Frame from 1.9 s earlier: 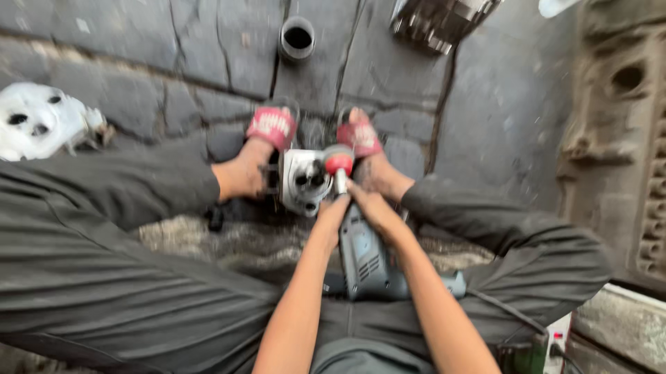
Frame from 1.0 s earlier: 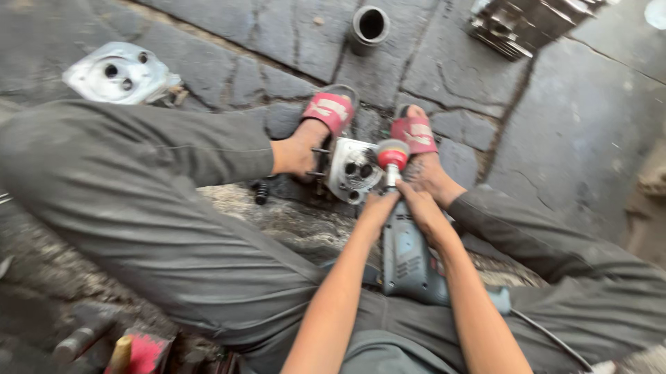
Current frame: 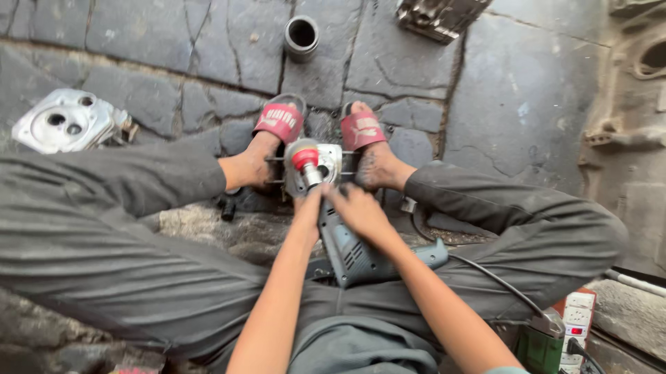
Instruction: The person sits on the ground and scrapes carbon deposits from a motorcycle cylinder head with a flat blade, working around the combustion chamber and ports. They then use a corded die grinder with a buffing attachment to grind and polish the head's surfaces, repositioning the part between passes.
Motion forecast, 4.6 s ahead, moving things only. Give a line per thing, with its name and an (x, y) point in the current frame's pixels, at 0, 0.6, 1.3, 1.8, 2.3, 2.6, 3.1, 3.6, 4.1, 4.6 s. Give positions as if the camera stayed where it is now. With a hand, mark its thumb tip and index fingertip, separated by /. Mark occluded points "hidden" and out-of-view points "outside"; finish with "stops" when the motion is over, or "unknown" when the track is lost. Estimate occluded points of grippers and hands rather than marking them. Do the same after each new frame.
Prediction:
grey-blue corded drill with red wire cup brush: (343, 239) (423, 260) (425, 227) (433, 225) (432, 225) (430, 218) (430, 225) (424, 222) (420, 225) (401, 230)
left hand: (328, 183)/(330, 183) (366, 236)/(386, 198) (379, 213)/(387, 191) (383, 203)/(388, 187) (382, 203)/(389, 187) (381, 199)/(388, 183) (378, 211)/(385, 190) (374, 212)/(382, 192) (373, 213)/(381, 198) (377, 213)/(380, 199)
right hand: (330, 192)/(347, 192) (448, 248)/(427, 272) (476, 233)/(445, 264) (493, 228)/(448, 265) (494, 224)/(449, 260) (488, 217)/(445, 249) (482, 226)/(442, 261) (470, 218)/(436, 245) (460, 213)/(432, 240) (418, 251)/(418, 247)

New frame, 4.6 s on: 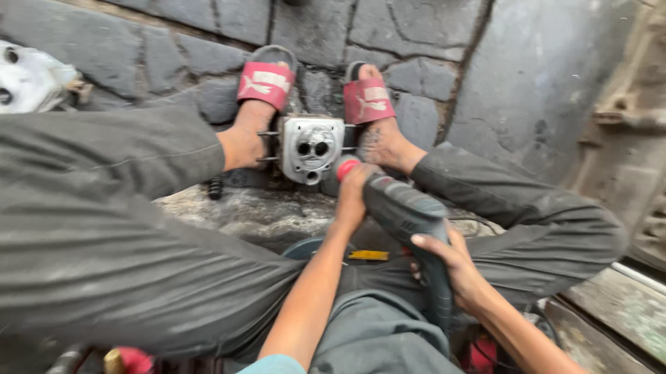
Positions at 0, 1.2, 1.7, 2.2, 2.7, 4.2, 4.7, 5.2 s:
grey-blue corded drill with red wire cup brush: (401, 211) (398, 213) (388, 215) (384, 216) (390, 215) (387, 211) (354, 218) (356, 208)
left hand: (375, 186)/(379, 172) (370, 188)/(373, 173) (363, 191)/(368, 179) (361, 191)/(358, 171) (366, 190)/(368, 179) (346, 192)/(351, 165) (331, 192)/(325, 174) (336, 186)/(334, 173)
right hand: (420, 242)/(417, 232) (422, 242)/(413, 236) (411, 247)/(407, 233) (403, 252)/(402, 235) (412, 248)/(407, 233) (412, 247)/(402, 239) (374, 272)/(365, 207) (376, 257)/(372, 206)

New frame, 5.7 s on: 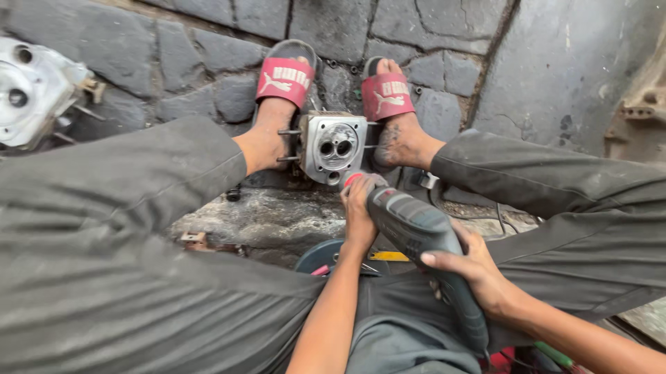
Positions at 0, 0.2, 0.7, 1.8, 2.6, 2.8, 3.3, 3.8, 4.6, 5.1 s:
grey-blue corded drill with red wire cup brush: (406, 220) (407, 213) (385, 215) (400, 217) (407, 224) (413, 221) (412, 220) (413, 222) (426, 193) (425, 201)
left hand: (377, 201)/(371, 177) (367, 199)/(360, 170) (369, 180)/(365, 169) (374, 179)/(371, 167) (379, 184)/(374, 172) (380, 180)/(377, 166) (386, 180)/(382, 170) (386, 183)/(381, 173) (373, 168)/(383, 150) (386, 172)/(388, 156)
right hand: (425, 255)/(421, 217) (424, 254)/(421, 196) (411, 283)/(404, 202) (435, 285)/(425, 209) (451, 295)/(433, 219) (448, 293)/(440, 216) (452, 290)/(434, 217) (450, 291)/(431, 221) (454, 221)/(456, 175) (432, 241)/(454, 183)

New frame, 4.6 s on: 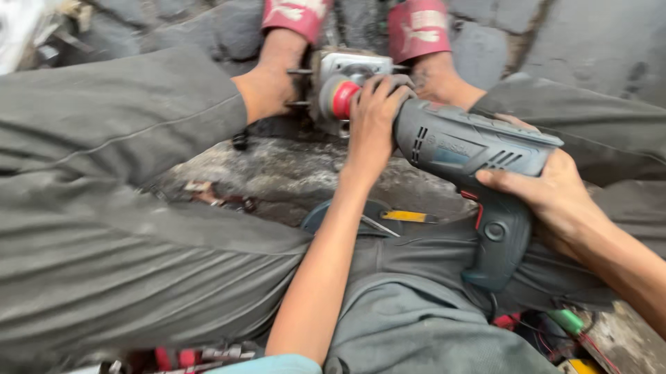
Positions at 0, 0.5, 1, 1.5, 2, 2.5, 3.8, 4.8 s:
grey-blue corded drill with red wire cup brush: (455, 145) (453, 154) (450, 155) (443, 154) (435, 154) (440, 155) (443, 161) (454, 167)
left hand: (395, 113)/(409, 92) (410, 120)/(414, 100) (414, 119)/(415, 104) (408, 118)/(407, 101) (407, 114)/(403, 102) (398, 131)/(400, 110) (412, 124)/(408, 108) (405, 136)/(407, 105)
right hand: (486, 179)/(494, 125) (457, 201)/(492, 135) (449, 203)/(487, 132) (441, 207)/(475, 133) (432, 211)/(468, 132) (438, 212)/(474, 138) (441, 211)/(476, 140) (452, 202)/(488, 138)

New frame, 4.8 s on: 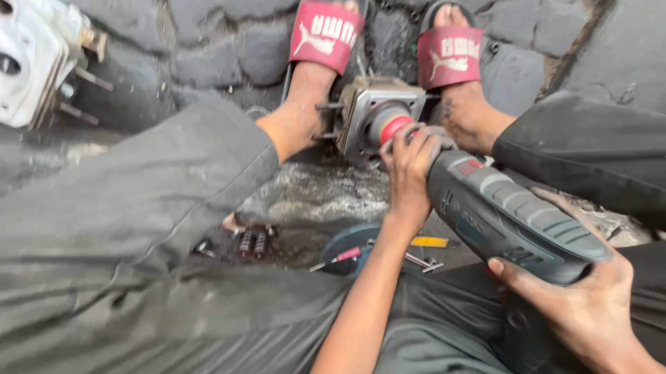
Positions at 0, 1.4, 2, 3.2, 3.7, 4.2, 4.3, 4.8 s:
grey-blue corded drill with red wire cup brush: (489, 210) (519, 195) (512, 190) (506, 189) (503, 188) (505, 183) (503, 175) (498, 187)
left hand: (432, 164)/(437, 133) (453, 151)/(460, 131) (454, 149)/(452, 130) (455, 145)/(453, 126) (444, 148)/(450, 123) (436, 145)/(443, 111) (435, 140)/(441, 106) (437, 139)/(454, 115)
right hand: (490, 259)/(531, 191) (541, 249)/(567, 176) (528, 245)/(556, 170) (521, 244)/(550, 168) (521, 241)/(548, 170) (526, 231)/(555, 167) (525, 228)/(553, 164) (525, 229)/(527, 206)

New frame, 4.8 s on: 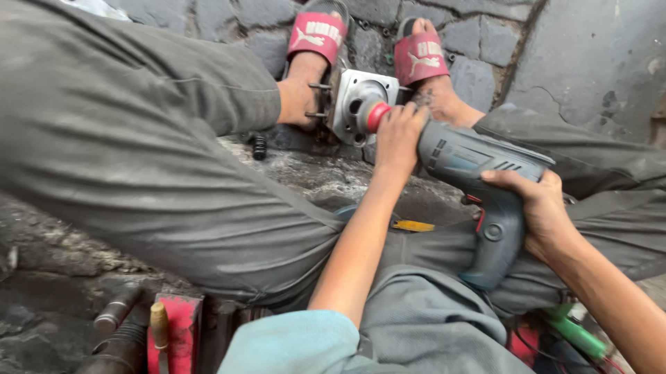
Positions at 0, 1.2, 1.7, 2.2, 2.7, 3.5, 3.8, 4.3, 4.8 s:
grey-blue corded drill with red wire cup brush: (466, 158) (437, 213) (406, 186) (419, 182) (483, 205) (459, 145) (466, 157) (467, 153) (463, 145)
left hand: (412, 131)/(424, 108) (410, 163)/(402, 169) (395, 133)/(389, 136) (393, 127)/(392, 138) (410, 192)/(439, 146) (403, 147)/(409, 113) (413, 151)/(415, 121) stops
right hand: (490, 176)/(491, 165) (472, 272)/(431, 202) (428, 250)/(410, 150) (441, 239)/(418, 149) (535, 256)/(501, 191) (512, 187)/(524, 131) (517, 202)/(521, 162) (517, 193)/(520, 163) (513, 183)/(516, 164)

